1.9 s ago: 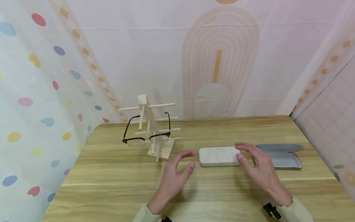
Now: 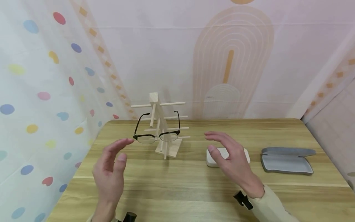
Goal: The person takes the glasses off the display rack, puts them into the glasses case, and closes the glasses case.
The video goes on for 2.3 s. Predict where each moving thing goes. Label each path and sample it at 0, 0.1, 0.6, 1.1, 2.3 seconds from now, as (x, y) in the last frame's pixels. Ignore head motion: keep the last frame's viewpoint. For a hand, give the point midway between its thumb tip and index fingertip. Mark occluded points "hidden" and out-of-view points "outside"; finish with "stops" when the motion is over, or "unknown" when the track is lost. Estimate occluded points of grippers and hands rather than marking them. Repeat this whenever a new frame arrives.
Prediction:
left hand: (118, 145) (117, 142) (112, 133) (120, 129) (126, 130)
right hand: (199, 142) (196, 141) (185, 137) (178, 130) (168, 124)

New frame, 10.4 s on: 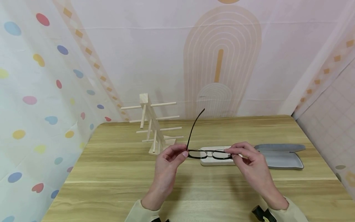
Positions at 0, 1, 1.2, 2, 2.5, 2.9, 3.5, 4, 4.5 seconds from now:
black-framed glasses: (210, 153) (209, 153) (208, 153) (208, 152) (210, 153) (213, 154) (223, 155) (238, 155) (251, 155)
left hand: (179, 150) (179, 149) (180, 149) (180, 150) (183, 156) (186, 156) (195, 155) (208, 153) (219, 153)
right hand: (222, 152) (220, 152) (220, 152) (220, 151) (222, 150) (224, 150) (235, 150) (251, 150) (263, 150)

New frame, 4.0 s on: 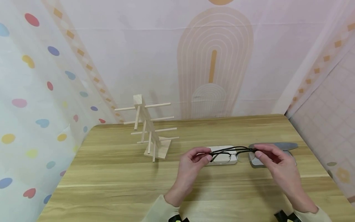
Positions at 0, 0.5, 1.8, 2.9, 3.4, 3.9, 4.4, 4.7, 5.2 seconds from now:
black-framed glasses: (233, 154) (246, 154) (270, 155) (278, 156) (275, 156) (273, 158) stops
left hand: (203, 153) (214, 153) (240, 153) (249, 155) (251, 156) (249, 158) (242, 154) (241, 148) (247, 143)
right hand: (245, 149) (257, 149) (280, 150) (285, 151) (282, 151) (282, 153) (284, 152) (289, 146) (281, 142)

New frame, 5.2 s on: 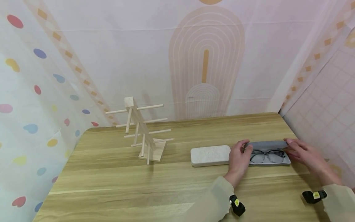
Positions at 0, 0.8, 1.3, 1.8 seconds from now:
left hand: (242, 142) (244, 150) (245, 157) (247, 161)
right hand: (275, 140) (275, 147) (275, 152) (274, 155)

